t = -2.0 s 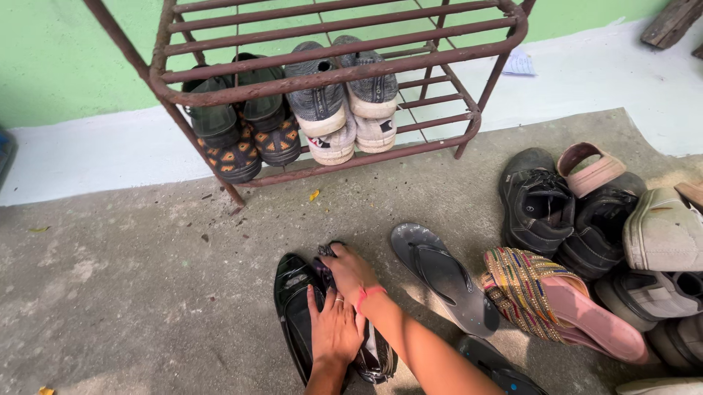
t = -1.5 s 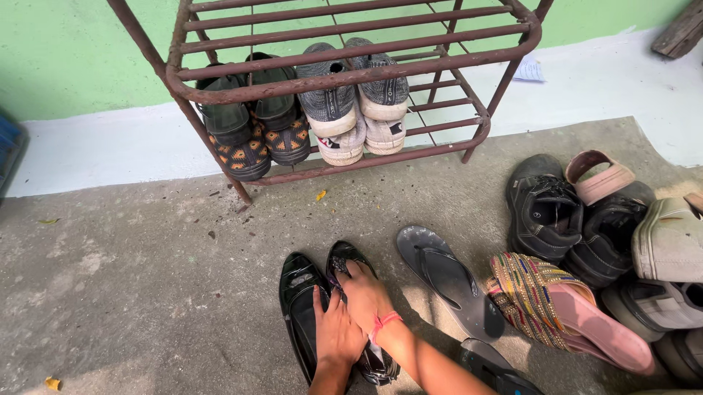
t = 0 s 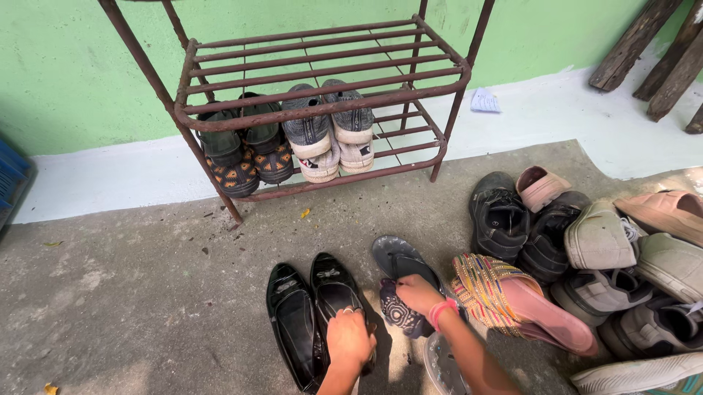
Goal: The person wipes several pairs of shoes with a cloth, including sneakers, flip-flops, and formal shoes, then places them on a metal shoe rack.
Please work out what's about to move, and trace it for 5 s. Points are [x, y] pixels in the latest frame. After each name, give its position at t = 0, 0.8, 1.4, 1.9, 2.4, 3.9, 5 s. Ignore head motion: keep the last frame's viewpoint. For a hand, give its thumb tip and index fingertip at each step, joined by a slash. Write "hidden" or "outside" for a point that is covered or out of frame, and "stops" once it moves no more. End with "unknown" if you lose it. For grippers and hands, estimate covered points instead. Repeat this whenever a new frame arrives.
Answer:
glossy black loafer: [341, 307] [344, 296] [344, 295] [346, 288] [340, 288] [347, 301] [348, 287]
dark patterned cloth: [402, 309] [344, 256] [340, 256] [346, 299] [344, 258] [350, 244] [343, 303]
left hand: [375, 327]/[360, 320] [335, 298]/[337, 308] [328, 297]/[335, 304] [346, 312]/[346, 295] [346, 312]/[343, 292] [348, 315]/[347, 306] [314, 309]/[346, 310]
right hand: [392, 286]/[389, 293] [347, 263]/[344, 248] [341, 266]/[341, 255] [344, 302]/[342, 286] [343, 264]/[344, 253] [337, 263]/[349, 263] [331, 319]/[334, 312]

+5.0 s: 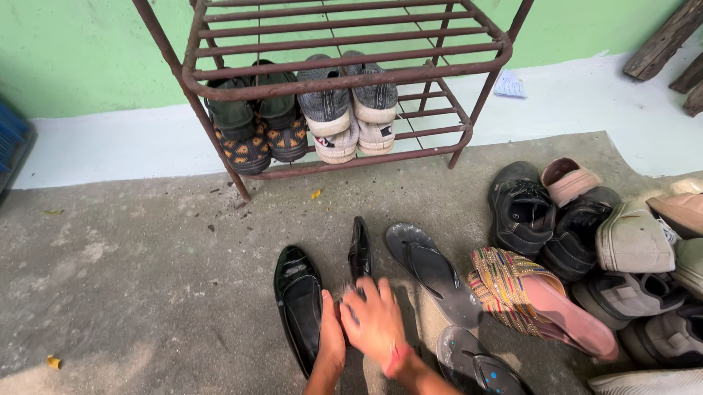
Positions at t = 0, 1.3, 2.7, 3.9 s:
glossy black loafer: [360, 276] [358, 241] [332, 252] [337, 255]
dark patterned cloth: [357, 294] [374, 219] [347, 235] [346, 232]
left hand: [324, 296]/[356, 299] [350, 207]/[367, 212] [312, 210]/[327, 235] [314, 211]/[320, 246]
right hand: [344, 310]/[347, 303] [369, 199]/[371, 189] [341, 202]/[344, 210] [332, 206]/[339, 209]

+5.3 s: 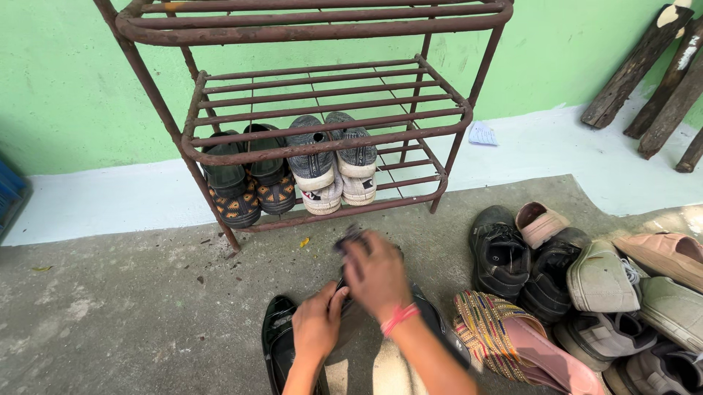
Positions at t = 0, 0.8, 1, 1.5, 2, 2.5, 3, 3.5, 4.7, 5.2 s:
glossy black loafer: [345, 302] [349, 333] [340, 357] [330, 339] [326, 335] stops
dark patterned cloth: [350, 244] [351, 286] [350, 316] [346, 314] [334, 300] [334, 336] [328, 321] [335, 297] [324, 295] [326, 292]
left hand: [342, 292]/[336, 292] [342, 311]/[343, 311] [338, 333]/[344, 332] [330, 329]/[335, 315] [319, 324]/[321, 316] [321, 326]/[325, 324] stops
right hand: [349, 261]/[349, 244] [350, 293]/[352, 278] [345, 329]/[347, 309] [343, 316]/[346, 303] [331, 309]/[336, 295] [331, 342]/[333, 331] [324, 323]/[332, 317] [330, 300]/[335, 293] [335, 302]/[327, 291] [332, 302]/[324, 292]

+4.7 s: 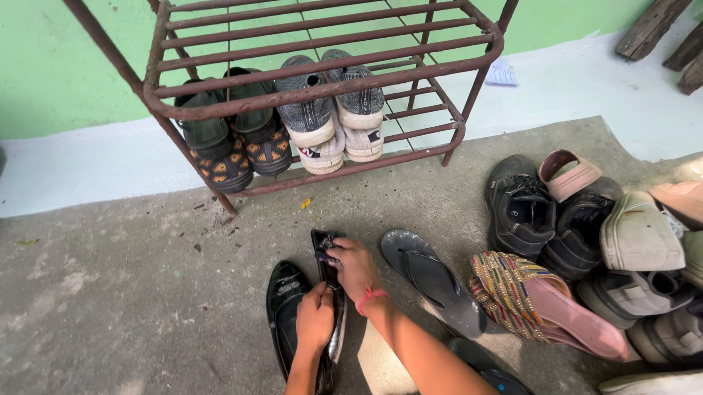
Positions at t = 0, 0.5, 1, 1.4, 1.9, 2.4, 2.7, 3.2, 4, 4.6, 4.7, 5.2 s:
glossy black loafer: [335, 294] [332, 292] [333, 299] [347, 293] [373, 297] [372, 297] [372, 303] [368, 311] [365, 314] [360, 309] [356, 316] [363, 319]
dark patterned cloth: [327, 256] [329, 251] [329, 302] [380, 298] [445, 235] [416, 255] [396, 260] [397, 259] [382, 239] [379, 239] [366, 252] [373, 265]
left hand: [328, 290]/[326, 283] [329, 288]/[328, 282] [328, 297]/[331, 292] [339, 266]/[337, 272] [362, 258]/[368, 255] [380, 258]/[385, 269] [359, 261]/[365, 272] [393, 301]/[383, 277] [396, 325]/[386, 278] [385, 317]/[373, 271] [383, 314]/[367, 273] [377, 307]/[366, 297]
right hand: [339, 262]/[331, 251] [336, 262]/[327, 252] [331, 305]/[332, 298] [368, 272]/[370, 265] [444, 212]/[444, 212] [428, 237]/[429, 234] [399, 267]/[402, 251] [402, 241]/[405, 233] [388, 251]/[378, 238] [386, 251]/[376, 237] [377, 265]/[366, 252] [374, 260]/[374, 246]

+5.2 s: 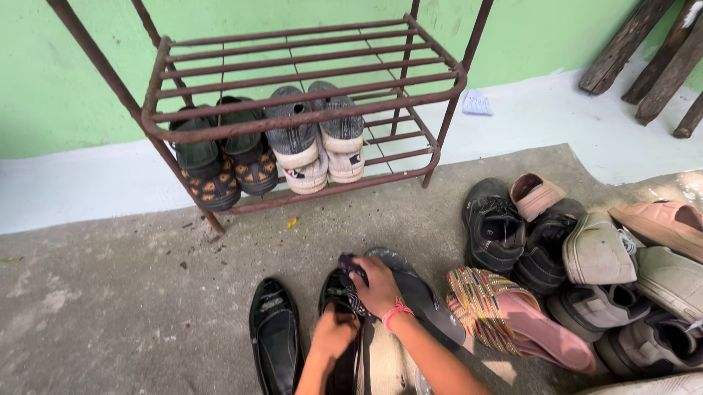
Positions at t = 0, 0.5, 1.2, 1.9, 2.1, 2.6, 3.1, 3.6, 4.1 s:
glossy black loafer: [342, 332] [341, 336] [339, 334] [337, 343] [337, 343] [326, 341] [332, 340] [332, 345] [336, 344]
dark patterned cloth: [353, 280] [332, 287] [313, 294] [344, 309] [369, 290] [342, 322] [327, 324] [336, 294] [328, 282]
left hand: [357, 323]/[346, 314] [320, 322]/[315, 298] [319, 321]/[312, 296] [319, 325]/[312, 318] [313, 322]/[303, 325] [303, 317]/[297, 324] [308, 318]/[302, 322] [311, 325]/[293, 302] [312, 325]/[303, 300]
right hand: [353, 275]/[353, 262] [340, 304]/[333, 281] [334, 304]/[317, 283] [343, 292]/[346, 286] [364, 278]/[371, 264] [317, 333]/[314, 314] [315, 357]/[322, 353] [339, 284]/[347, 269] [322, 313]/[316, 281]

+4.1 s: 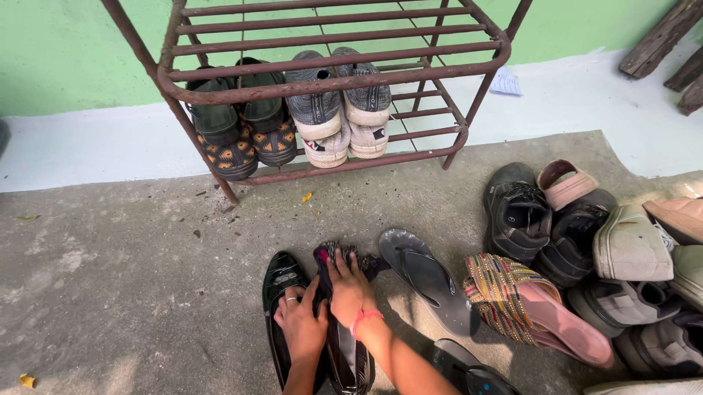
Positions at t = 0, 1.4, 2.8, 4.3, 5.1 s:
dark patterned cloth: [343, 261] [359, 268] [336, 266] [321, 260] [341, 265]
left hand: [325, 303]/[316, 278] [345, 285]/[350, 284] [320, 309]/[318, 277] [319, 313]/[321, 296] [318, 306]/[321, 297]
right hand: [335, 292]/[330, 259] [382, 255]/[367, 254] [345, 280]/[335, 253] [334, 272]/[319, 258] [352, 276]/[343, 266]

